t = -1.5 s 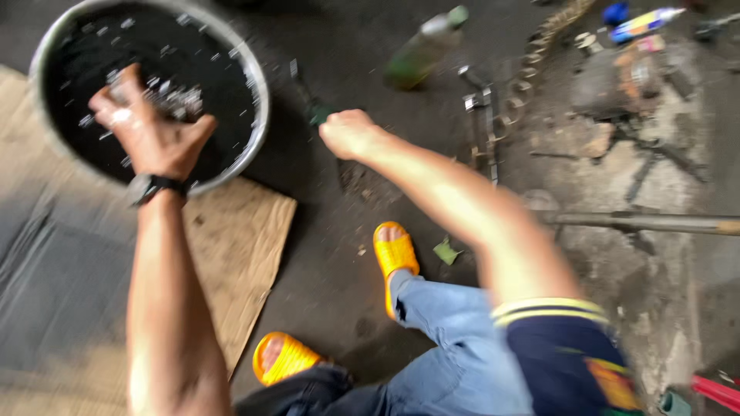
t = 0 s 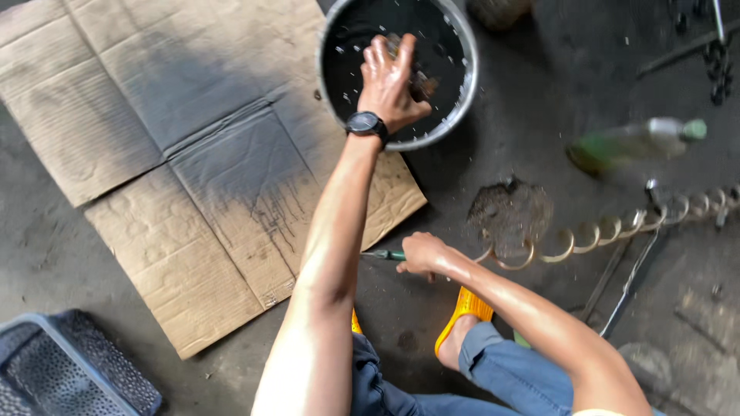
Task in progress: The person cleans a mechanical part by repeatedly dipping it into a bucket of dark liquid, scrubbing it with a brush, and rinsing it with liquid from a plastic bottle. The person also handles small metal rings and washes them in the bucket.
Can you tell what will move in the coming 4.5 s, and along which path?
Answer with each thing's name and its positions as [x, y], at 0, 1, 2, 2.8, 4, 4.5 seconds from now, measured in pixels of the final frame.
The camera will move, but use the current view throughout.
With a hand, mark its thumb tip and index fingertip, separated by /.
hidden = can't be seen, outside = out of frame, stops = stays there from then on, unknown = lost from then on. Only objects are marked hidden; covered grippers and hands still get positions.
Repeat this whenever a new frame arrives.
finned metal engine part: [410, 69] [252, 114] [282, 112] [259, 106] [258, 122] [262, 124]
green air blow gun with coiled hose: [397, 255] [331, 173] [324, 150] [347, 161] [343, 168] [344, 174]
left hand: [422, 104]/[408, 41] [272, 129]/[237, 95] [306, 139]/[254, 81] [283, 121]/[242, 90] [255, 101]/[259, 116] [258, 95]/[262, 106]
right hand: [396, 271]/[418, 262] [324, 190]/[344, 205] [316, 171]/[328, 184] [341, 179]/[355, 195] [337, 183]/[351, 190] [340, 189]/[356, 198]

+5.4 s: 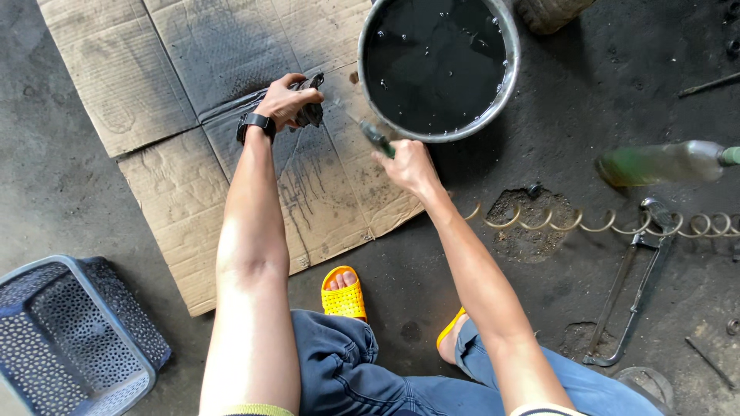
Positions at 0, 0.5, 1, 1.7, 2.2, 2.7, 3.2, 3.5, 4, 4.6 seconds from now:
finned metal engine part: [309, 102] [308, 103] [307, 82] [305, 78] [305, 81] [296, 77] [326, 97] [323, 95] [320, 88] [312, 72]
green air blow gun with coiled hose: [377, 139] [368, 142] [382, 137] [377, 154] [399, 154] [437, 180] [373, 123] [386, 126] [384, 140] [362, 180]
left hand: [320, 97]/[310, 80] [317, 94]/[312, 80] [306, 65]/[306, 70] [303, 61]/[306, 72] [318, 94]/[286, 60] [315, 92]/[259, 53] [336, 130]/[305, 64] [337, 127]/[300, 63] [337, 111]/[296, 62] [317, 47]/[306, 59]
right hand: [373, 155]/[381, 159] [367, 157]/[380, 171] [373, 153]/[393, 168] [374, 173]/[385, 184] [389, 173]/[382, 181] [412, 193]/[413, 207] [360, 144]/[372, 160] [377, 147]/[383, 155] [376, 158]/[384, 176] [368, 200]/[372, 187]

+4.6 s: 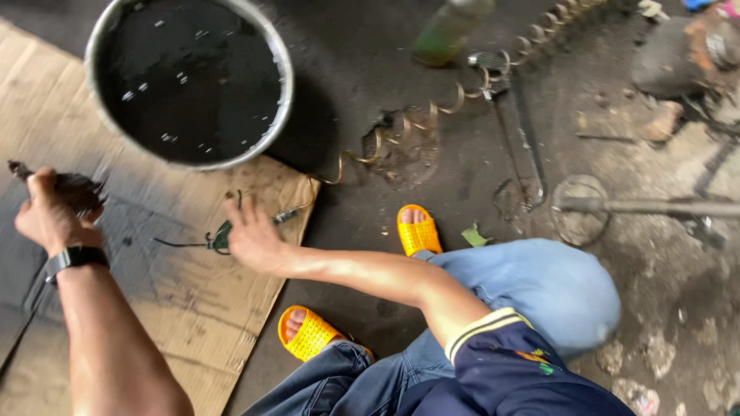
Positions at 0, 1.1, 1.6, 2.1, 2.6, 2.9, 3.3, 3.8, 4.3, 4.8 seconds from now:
finned metal engine part: [72, 191] [92, 122] [199, 72] [219, 69] [207, 60] [195, 60] [192, 69] [193, 73] [189, 82] [204, 74]
plastic bottle with green cap: [449, 29] [449, 26] [333, 22] outside [297, 47] [339, 44] [356, 59] [343, 44] [329, 39] [301, 1]
left hand: [50, 167]/[53, 184] [112, 135]/[100, 120] [240, 88]/[150, 60] [255, 89]/[170, 51] [244, 83]/[154, 43] [234, 77]/[144, 46] [232, 82]/[144, 50] [229, 85]/[146, 57] [228, 96]/[140, 66] [241, 90]/[153, 59]
right hand: [247, 248]/[242, 234] [439, 50]/[447, 25] [351, 38]/[328, 8] outside [328, 69]/[309, 36] [338, 71]/[347, 39] [380, 84]/[350, 37] [355, 31]/[370, 16] [320, 68]/[335, 44] [313, 4]/outside

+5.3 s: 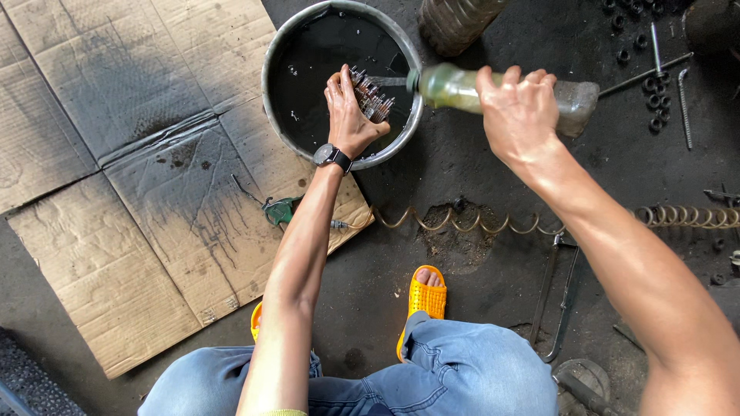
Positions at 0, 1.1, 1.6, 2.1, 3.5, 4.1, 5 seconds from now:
finned metal engine part: [369, 97] [357, 94] [354, 92] [370, 93] [342, 89] [352, 96] [357, 88]
plastic bottle with green cap: [503, 95] [511, 108] [501, 124] [504, 110] [505, 130] [509, 122] [512, 151]
left hand: [385, 126]/[344, 66] [375, 116]/[330, 66] [375, 114]/[328, 66] [385, 118]/[347, 63] [360, 90]/[335, 76] [356, 97]/[356, 84] [359, 66]/[355, 80]
right hand: [499, 99]/[489, 70] [506, 112]/[502, 86] [500, 129]/[490, 108] [491, 114]/[493, 91] [509, 133]/[493, 111] [510, 130]/[499, 109] [508, 151]/[501, 135]

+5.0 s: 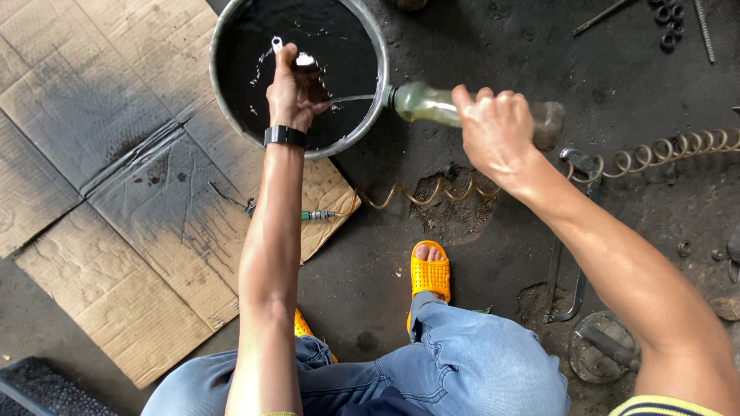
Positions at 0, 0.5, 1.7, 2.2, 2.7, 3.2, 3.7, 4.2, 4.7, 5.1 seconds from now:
finned metal engine part: [303, 72] [315, 70] hidden [284, 30] [289, 59] [285, 65] [292, 64] [300, 68] [290, 53] [165, 89]
green air blow gun with coiled hose: [252, 209] [252, 209] [252, 209] [252, 209] [268, 205] [281, 202] [271, 221] [266, 227] [268, 221] [249, 193]
plastic bottle with green cap: [476, 112] [473, 98] [494, 102] [497, 109] stops
left hand: [295, 48]/[302, 63] [346, 92]/[276, 46] [310, 43]/[285, 48] [303, 56]/[265, 1] [309, 99]/[276, 26] [305, 102]/[269, 36] [314, 99]/[278, 34] [321, 100]/[287, 42] [313, 68]/[273, 31] [194, 109]/[139, 73]
right hand: [477, 111]/[467, 94] [475, 97]/[465, 77] [476, 116]/[482, 112] [449, 191]/[446, 178] [273, 219]/[262, 208] [282, 213]/[287, 207] [289, 224]/[291, 208] [294, 224]/[288, 222] [287, 223]/[287, 216] [272, 205]/[282, 190]

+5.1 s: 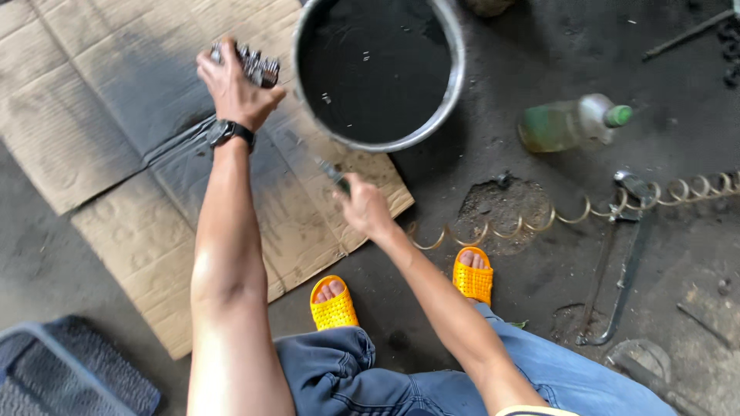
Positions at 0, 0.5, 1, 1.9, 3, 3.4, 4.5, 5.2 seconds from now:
finned metal engine part: [254, 66] [247, 104] [250, 114] [265, 112] [233, 102] [241, 108] [231, 124] [236, 117]
green air blow gun with coiled hose: [336, 177] [322, 158] [306, 151] [299, 132] [308, 178] [307, 171] [312, 167] [316, 168]
left hand: [277, 89]/[234, 47] [270, 125]/[230, 87] [272, 135]/[230, 94] [287, 138]/[231, 79] [241, 101]/[209, 85] [239, 94]/[214, 97] [223, 92]/[227, 105] [244, 112]/[223, 93]
right hand: [335, 193]/[344, 179] [320, 174]/[336, 176] [304, 167]/[316, 173] [297, 144]/[307, 154] [320, 185]/[328, 181] [315, 180]/[326, 184] [328, 179]/[336, 173] [324, 182]/[331, 171]

